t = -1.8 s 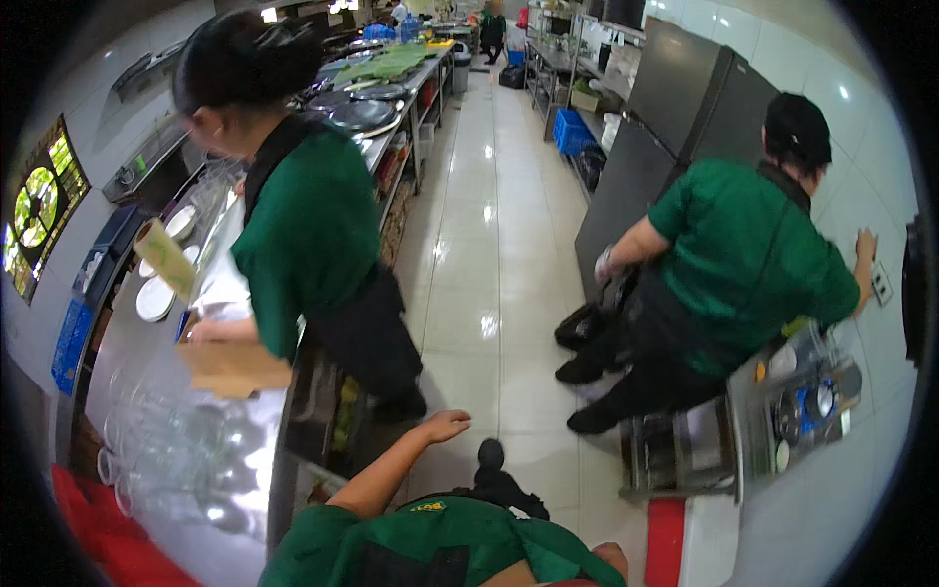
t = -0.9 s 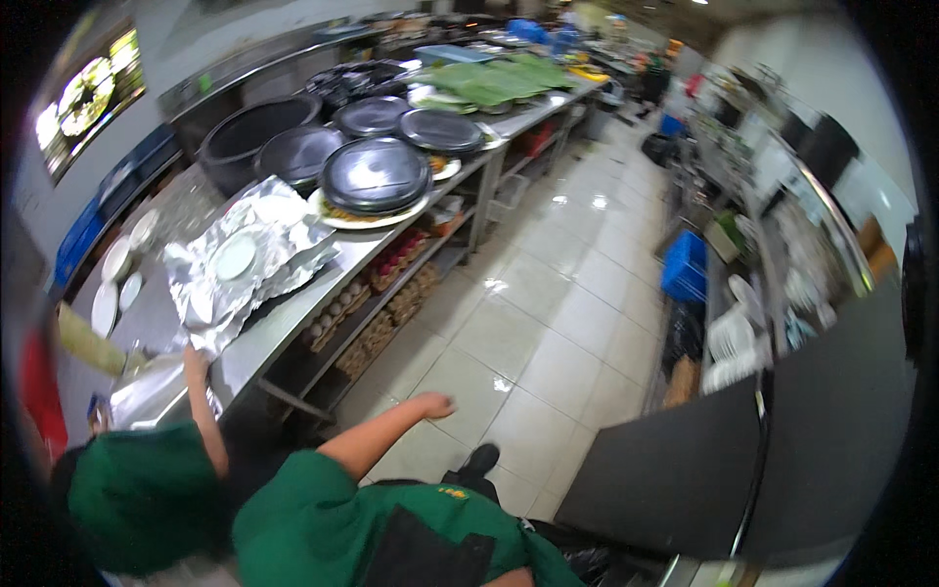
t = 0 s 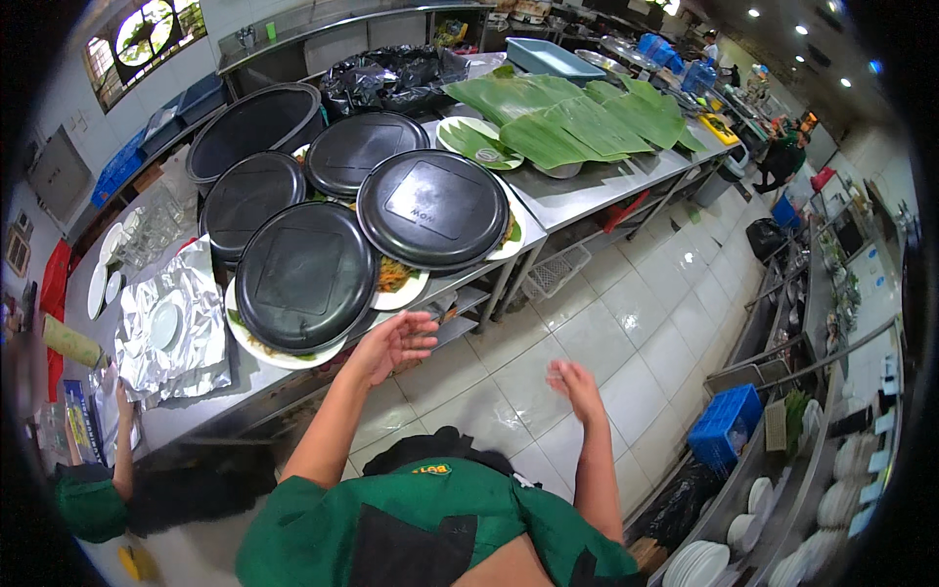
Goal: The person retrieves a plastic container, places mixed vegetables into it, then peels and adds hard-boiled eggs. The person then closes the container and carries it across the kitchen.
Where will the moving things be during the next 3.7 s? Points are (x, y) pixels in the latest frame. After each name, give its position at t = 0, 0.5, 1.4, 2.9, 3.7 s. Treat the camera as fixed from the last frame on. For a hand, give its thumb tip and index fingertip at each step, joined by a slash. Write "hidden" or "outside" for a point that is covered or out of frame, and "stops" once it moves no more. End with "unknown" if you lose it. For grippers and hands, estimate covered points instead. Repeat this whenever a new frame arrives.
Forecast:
white oval plate with banana leaf: (478, 142) (475, 142) (464, 118) (753, 170) (770, 157)
bunch of onion rings: (487, 154) (493, 150) (464, 127) (758, 168) (774, 152)
left hand: (403, 314)/(429, 320) (447, 308)/(456, 306) (479, 213)/(482, 209) (738, 168)/(736, 171) (759, 155)/(758, 160)
right hand: (563, 366)/(555, 366) (502, 167)/(497, 173) (475, 141)/(469, 141) (744, 279)/(744, 288) (776, 213)/(775, 215)

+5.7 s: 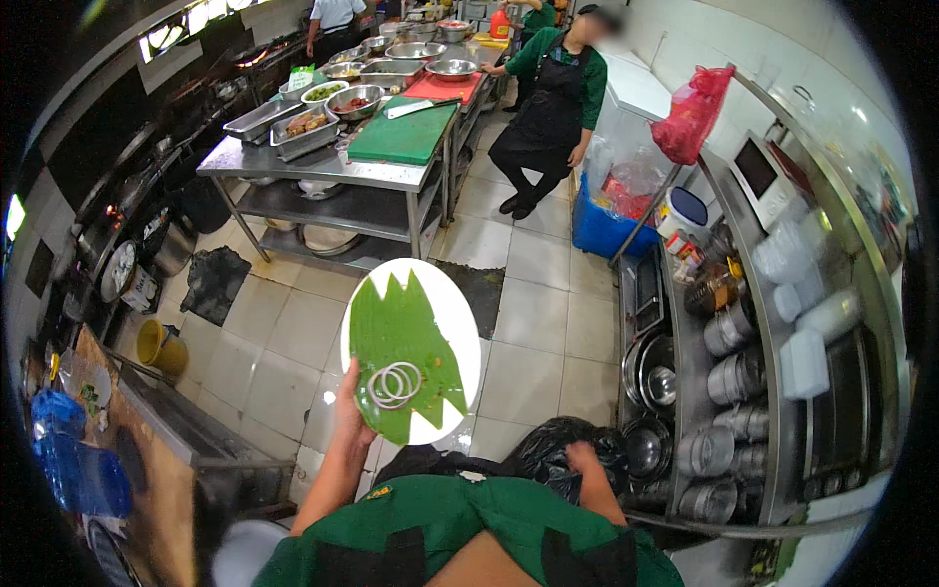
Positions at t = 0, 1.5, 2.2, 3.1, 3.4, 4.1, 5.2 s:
white oval plate with banana leaf: (409, 349) (411, 127) (425, 107) stops
steel cleaver with black handle: (417, 107) (429, 53) (419, 37) (371, 67) (371, 61) (418, 42) (408, 60)
large roasted pork leg: (305, 123) (305, 123) (305, 123) (313, 126) (317, 113) (392, 111) (392, 111)
bunch of onion rings: (393, 384) (418, 131) (431, 111) stops
left hand: (350, 363)/(380, 355) (395, 141)/(399, 146) (366, 112)/(364, 118) (302, 126)/(303, 131) (309, 111)/(306, 116) (370, 105)/(368, 97) (396, 154)/(379, 145)
right hand: (565, 454)/(568, 458) (453, 110)/(456, 106) (464, 92)/(467, 98) (437, 124)/(440, 130) (436, 126)/(441, 133) (465, 129)/(472, 134) (456, 135)/(463, 136)

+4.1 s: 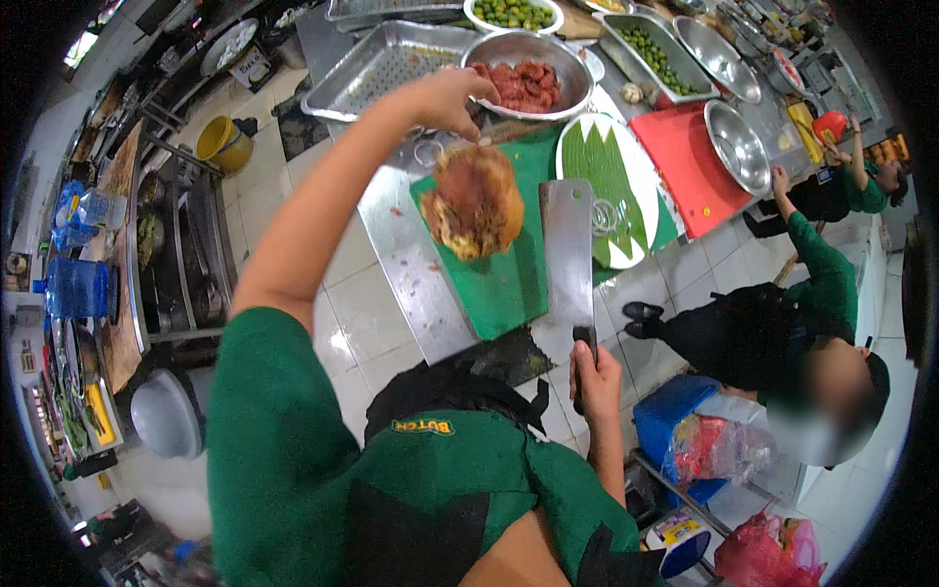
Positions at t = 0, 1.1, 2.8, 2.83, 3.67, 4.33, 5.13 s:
steel cleaver with black handle: (569, 255) (519, 259) (473, 272) (472, 271) (471, 234) (530, 246) (514, 275)
large roasted pork leg: (472, 201) (472, 201) (472, 201) (472, 201) (472, 201) (472, 201) (495, 213)
small bony roasted pork chunk: hidden hidden (438, 224) (434, 223) (461, 219) (441, 219) (442, 224)
left hand: (464, 139)/(487, 105) (456, 259)/(441, 221) (428, 236)/(421, 209) (426, 233)/(419, 206) (388, 222)/(391, 207) (429, 236)/(418, 195) (475, 212)/(495, 180)
right hand: (579, 346)/(577, 366) (535, 366)/(550, 367) (476, 352)/(486, 364) (474, 352)/(479, 367) (474, 322)/(495, 327) (530, 328)/(549, 345) (528, 338)/(520, 356)

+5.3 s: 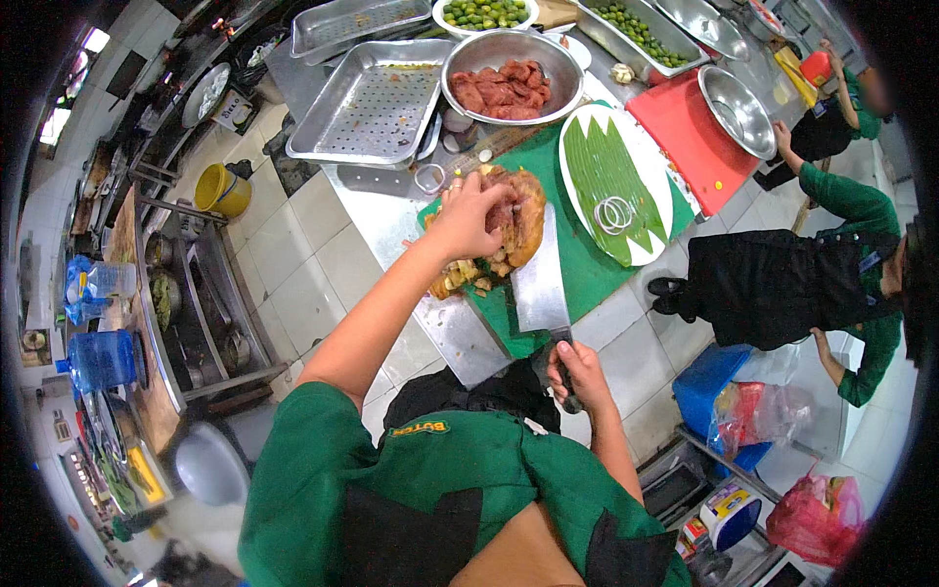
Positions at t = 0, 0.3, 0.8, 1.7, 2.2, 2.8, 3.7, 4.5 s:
steel cleaver with black handle: (540, 282) (582, 254) (578, 223) (566, 265) (579, 240) (531, 251) (555, 271) (655, 177)
large roasted pork leg: (512, 220) (514, 215) (514, 215) (524, 202) (512, 228) (512, 228) (515, 225) (616, 152)
left hand: (495, 231)/(511, 195) (455, 217)/(460, 186) (448, 245)/(446, 227) (492, 221)/(495, 170) (462, 237)/(466, 202) (467, 237)/(457, 195) (489, 242)/(478, 184) (596, 167)/(585, 123)
right hand: (561, 344)/(555, 361) (604, 358)/(618, 366) (593, 348)/(606, 353) (575, 348)/(574, 361) (601, 350)/(612, 355) (560, 347)/(581, 351) (574, 327)/(569, 347) (684, 241)/(670, 262)

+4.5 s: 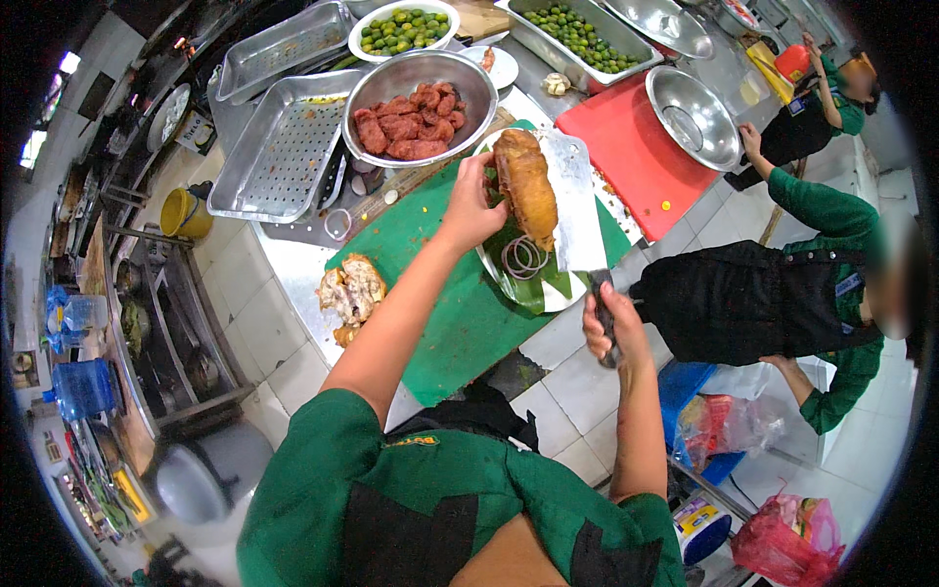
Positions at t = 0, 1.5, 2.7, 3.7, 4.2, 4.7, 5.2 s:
steel cleaver with black handle: (575, 210) (464, 314) (395, 316) (405, 322) (398, 324) (484, 283) (514, 260)
large roasted pork leg: (525, 186) (549, 191) stops
small bony roasted pork chunk: (352, 293) (352, 293) (364, 284) (376, 287) (372, 288) (479, 230) (508, 233)
left hand: (508, 201)/(494, 152) (417, 331)/(405, 311) (365, 300)/(344, 261) (374, 319)/(349, 261) (382, 326)/(343, 268) (491, 276)/(450, 202) (423, 245)/(410, 212)
right hand: (608, 283)/(592, 306) (544, 387)/(549, 403) (468, 373)/(478, 386) (470, 378)/(478, 392) (456, 383)/(463, 397) (539, 372)/(542, 387) (557, 380)/(575, 382)

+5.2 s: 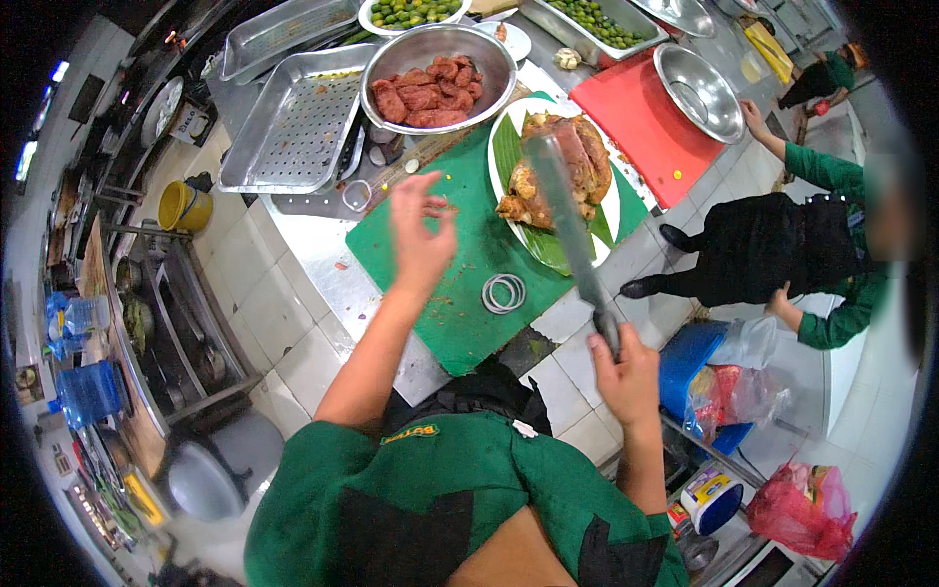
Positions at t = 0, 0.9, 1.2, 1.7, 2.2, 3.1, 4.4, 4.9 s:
steel cleaver with black handle: (562, 213) (394, 258) (394, 258) (394, 258) (394, 258) (394, 258) hidden hidden
bunch of onion rings: (503, 293) (517, 286) (522, 283) (574, 174) (568, 168) (562, 165) hidden hidden
left hand: (452, 210)/(439, 176) (491, 287)/(493, 272) (496, 280)/(495, 265) (506, 285)/(502, 273) (507, 293)/(518, 282) (556, 121)/(555, 118) (639, 439)/(653, 430) (652, 462)/(660, 445)
right hand: (593, 338)/(608, 341) (513, 291)/(517, 279) (539, 270)/(543, 266) (589, 162)/(593, 163) (591, 142)/(595, 140) (633, 242)/(631, 242) outside outside

